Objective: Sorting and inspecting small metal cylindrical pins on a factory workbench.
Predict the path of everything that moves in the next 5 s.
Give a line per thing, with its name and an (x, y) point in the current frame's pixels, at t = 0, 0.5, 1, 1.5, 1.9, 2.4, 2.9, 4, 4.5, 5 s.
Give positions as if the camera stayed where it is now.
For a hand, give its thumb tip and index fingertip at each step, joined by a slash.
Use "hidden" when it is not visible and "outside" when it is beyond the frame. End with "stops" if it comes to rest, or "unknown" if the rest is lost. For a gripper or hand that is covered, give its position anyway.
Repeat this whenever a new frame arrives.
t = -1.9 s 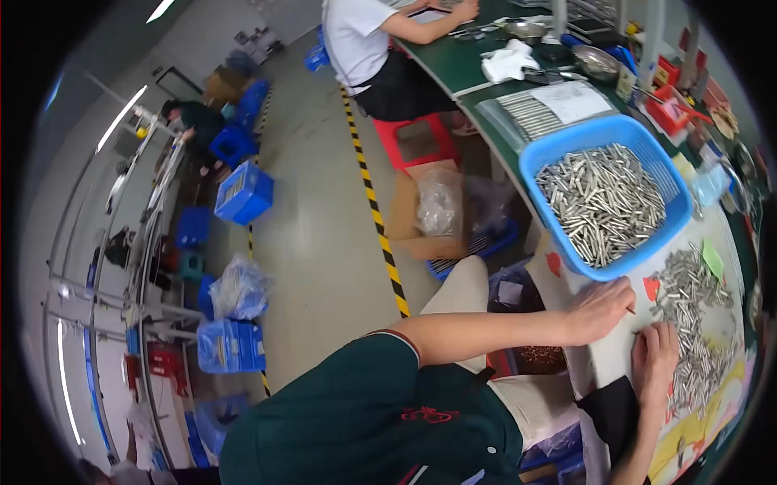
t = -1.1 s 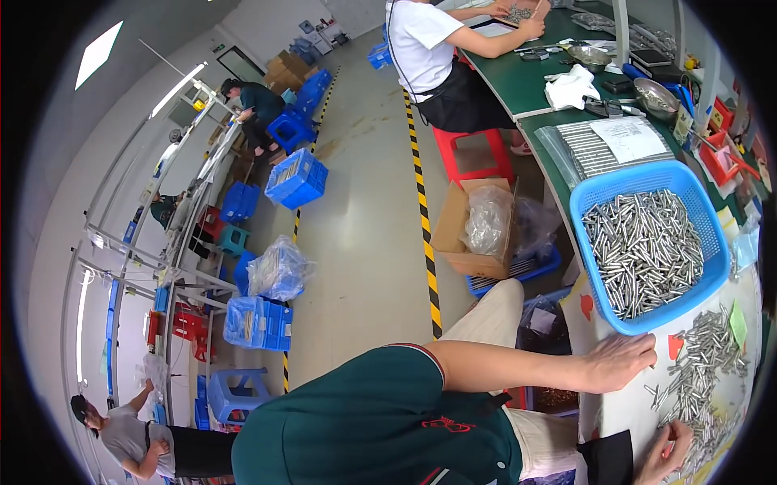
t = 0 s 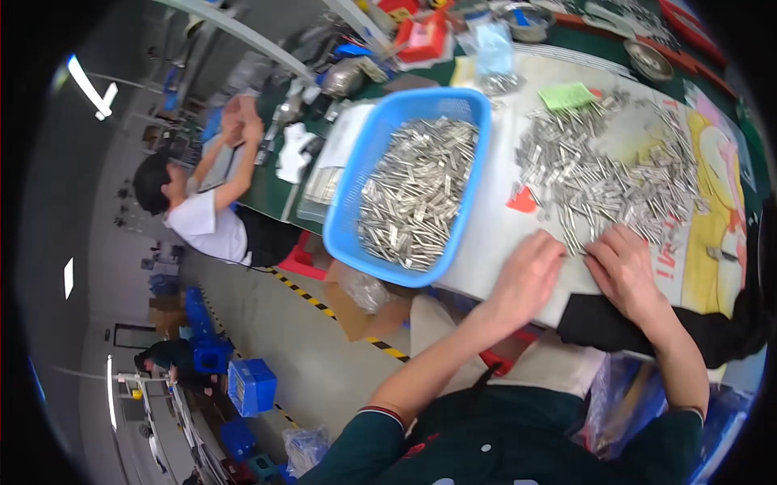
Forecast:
bunch of silver metal pins: hidden (549, 268) (557, 239) (570, 233) (574, 233) (592, 209) (594, 214) (594, 219) (595, 218) (588, 221)
left hand: (552, 261)/(555, 255) (536, 276)/(551, 269) (551, 245)/(548, 239) (543, 241)/(548, 234) (538, 240)/(545, 234) (585, 216)/(583, 209) (584, 218)/(586, 207) (585, 220)/(594, 208) (585, 224)/(590, 211) (581, 219)/(589, 217)
right hand: (588, 263)/(593, 256) (605, 265)/(610, 263) (575, 250)/(583, 247) (591, 246)/(590, 246) (591, 245)/(590, 245) (594, 222)/(599, 213) (597, 219)/(601, 211) (594, 229)/(599, 223) (593, 229)/(599, 229) (590, 231)/(595, 236)

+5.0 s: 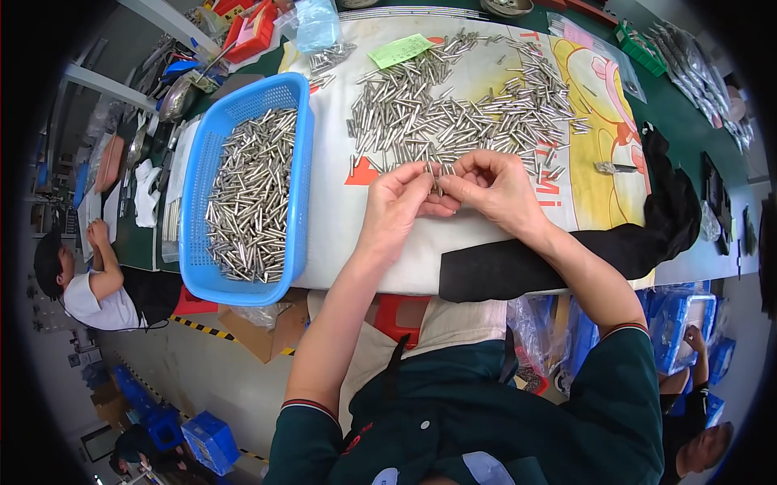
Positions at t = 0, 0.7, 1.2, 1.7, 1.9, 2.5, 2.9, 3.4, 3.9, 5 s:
bunch of silver metal pins: (438, 173) (442, 181) (453, 193) (456, 201) (449, 190) (444, 199) (445, 202) (435, 207) (424, 200) (426, 199)
left hand: (428, 174)/(438, 168) (433, 182)/(447, 177) (444, 193)/(459, 189) (440, 195)/(457, 195) (432, 187)/(451, 186) (431, 195)/(449, 191) (428, 192)/(449, 190) (422, 199)/(443, 197) (412, 190)/(436, 184) (410, 193)/(436, 185)
right hand: (443, 183)/(452, 185) (444, 182)/(447, 172) (449, 186)/(454, 181) (445, 187)/(454, 184) (435, 206)/(435, 171) (436, 218)/(430, 174) (436, 220)/(430, 182) (434, 228)/(428, 182) (449, 203)/(436, 181) (445, 210)/(433, 191)

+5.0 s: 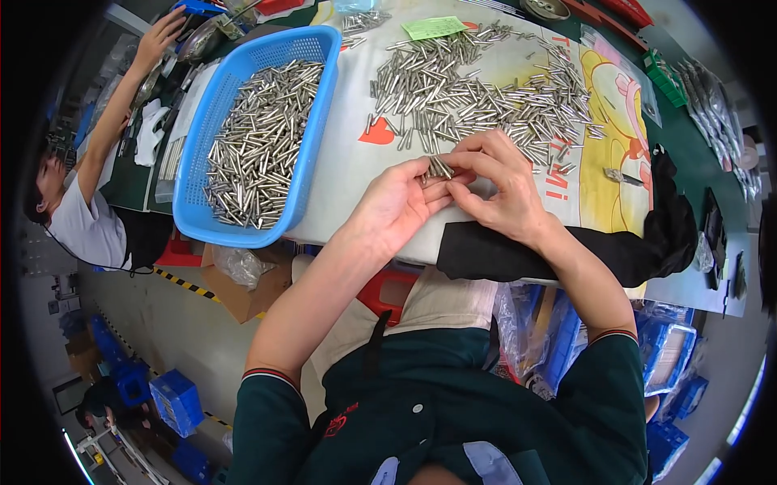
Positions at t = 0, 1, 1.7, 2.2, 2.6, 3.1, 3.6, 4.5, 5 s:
small metal scraper with taped handle: (622, 177) (622, 177) (622, 177) (622, 177) (622, 177) (601, 175) (620, 201) (553, 232) (552, 229)
single silver metal pin: hidden hidden (470, 179) (326, 170) (380, 201) (452, 246) (457, 243) stops
left hand: (423, 160)/(449, 158) (427, 161)/(452, 154) (457, 173)/(458, 193) (381, 75)/(370, 71) outside (439, 246)/(439, 242) (447, 248)/(448, 240) (450, 246)/(452, 241) unknown
right hand: (456, 182)/(447, 160) (453, 185)/(449, 168) (473, 178)/(467, 172) (465, 195)/(460, 177) (434, 214)/(432, 200) (606, 182)/(605, 175) (646, 208)/(629, 192) (578, 188)/(540, 240) (572, 186)/(539, 238)

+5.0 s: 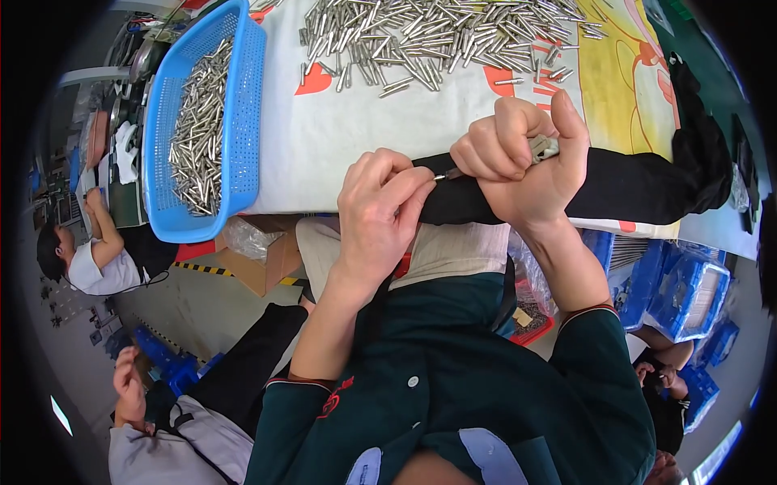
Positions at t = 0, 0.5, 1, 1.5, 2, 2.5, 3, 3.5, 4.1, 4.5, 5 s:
small metal scraper with taped handle: (539, 149) (542, 150) (514, 166) (574, 68) (593, 33) (597, 34) (600, 19) (616, 45) stops
single silver metal pin: (438, 178) (439, 178) (439, 178) (398, 165) hidden hidden hidden hidden hidden hidden hidden
right hand: (562, 86)/(527, 163) (569, 88)/(531, 164) (513, 113)/(503, 179) outside (594, 15)/(605, 26) (586, 19)/(605, 29) (581, 2)/(596, 3) (422, 70)/(425, 62) (421, 58)/(428, 54) (448, 62)/(446, 54) (450, 83)/(451, 81)

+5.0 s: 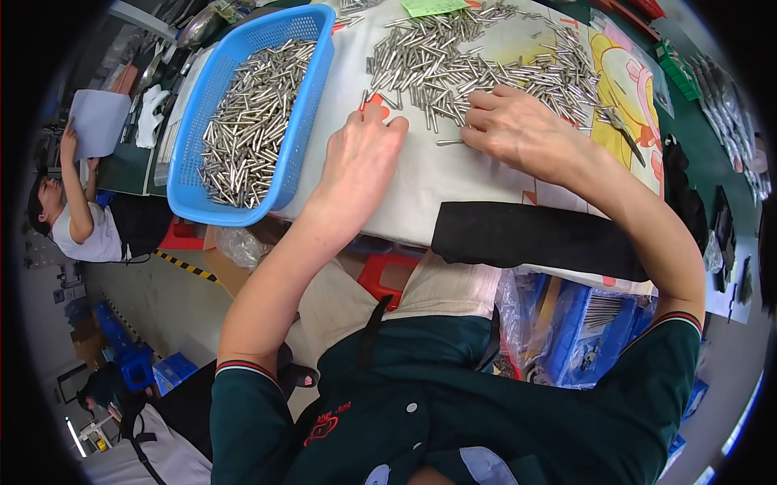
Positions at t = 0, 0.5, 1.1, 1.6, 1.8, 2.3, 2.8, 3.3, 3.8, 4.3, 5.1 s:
bunch of silver metal pins: hidden hidden hidden hidden (473, 116) (469, 122) (469, 122) (467, 120) (464, 125) (464, 131) (465, 133)
left hand: (379, 141)/(383, 135) (376, 151)/(377, 146) (371, 159)/(376, 154) (372, 149)/(375, 144) (417, 133)/(424, 121) (455, 125)/(461, 112) (452, 125)/(458, 112) (455, 124)/(463, 113) (458, 127)/(467, 123) (454, 128)/(470, 125) (452, 124)/(470, 130)
right hand: (488, 145)/(489, 143) (473, 138)/(481, 136) (468, 131)/(471, 127) (481, 138)/(482, 134) (470, 127)/(469, 116) (472, 131)/(472, 114) (468, 130)/(466, 115) (471, 129)/(473, 134) (472, 127)/(472, 137) (475, 131)/(473, 139) (464, 133)/(473, 135)

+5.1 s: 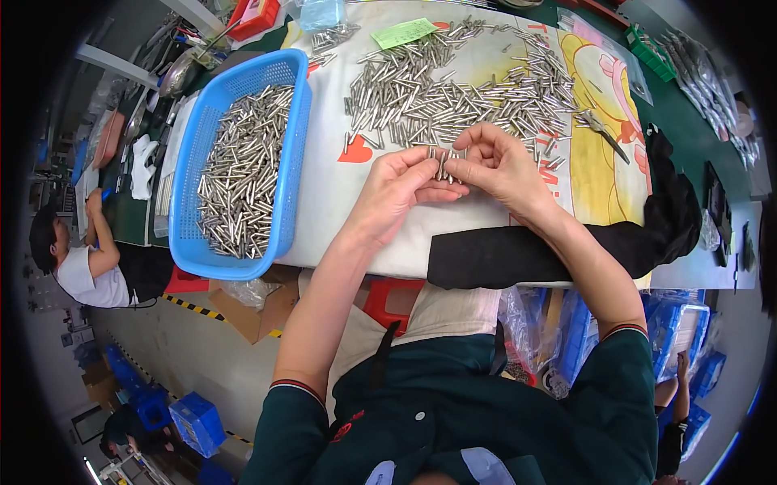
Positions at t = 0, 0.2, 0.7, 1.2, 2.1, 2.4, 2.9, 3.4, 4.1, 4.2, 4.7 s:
bunch of silver metal pins: (446, 164) (446, 166) (449, 180) (449, 176) (334, 155) (300, 156) hidden hidden hidden hidden hidden
few silver metal pins: hidden hidden hidden hidden hidden hidden hidden hidden (399, 161) (409, 172) (436, 159)
few silver metal pins: hidden hidden hidden hidden hidden hidden hidden (464, 140) (458, 169) (468, 155) (506, 143)
left hand: (431, 158)/(449, 160) (431, 159)/(449, 164) (428, 169)/(449, 175) (426, 172)/(454, 176) (298, 148)/(351, 141) (255, 158)/(305, 139) (206, 183)/(197, 163) (398, 159)/(410, 150) (392, 183)/(395, 176) (394, 180)/(397, 172) (414, 183)/(416, 177)
right hand: (444, 164)/(453, 164) (445, 163)/(451, 158) (444, 165)/(449, 166) (447, 158)/(450, 164) (478, 135)/(473, 146) (481, 128)/(476, 140) (483, 126)/(477, 137) (463, 145)/(469, 151) (463, 171)/(472, 170) (474, 155)/(480, 152) (514, 145)/(517, 139)

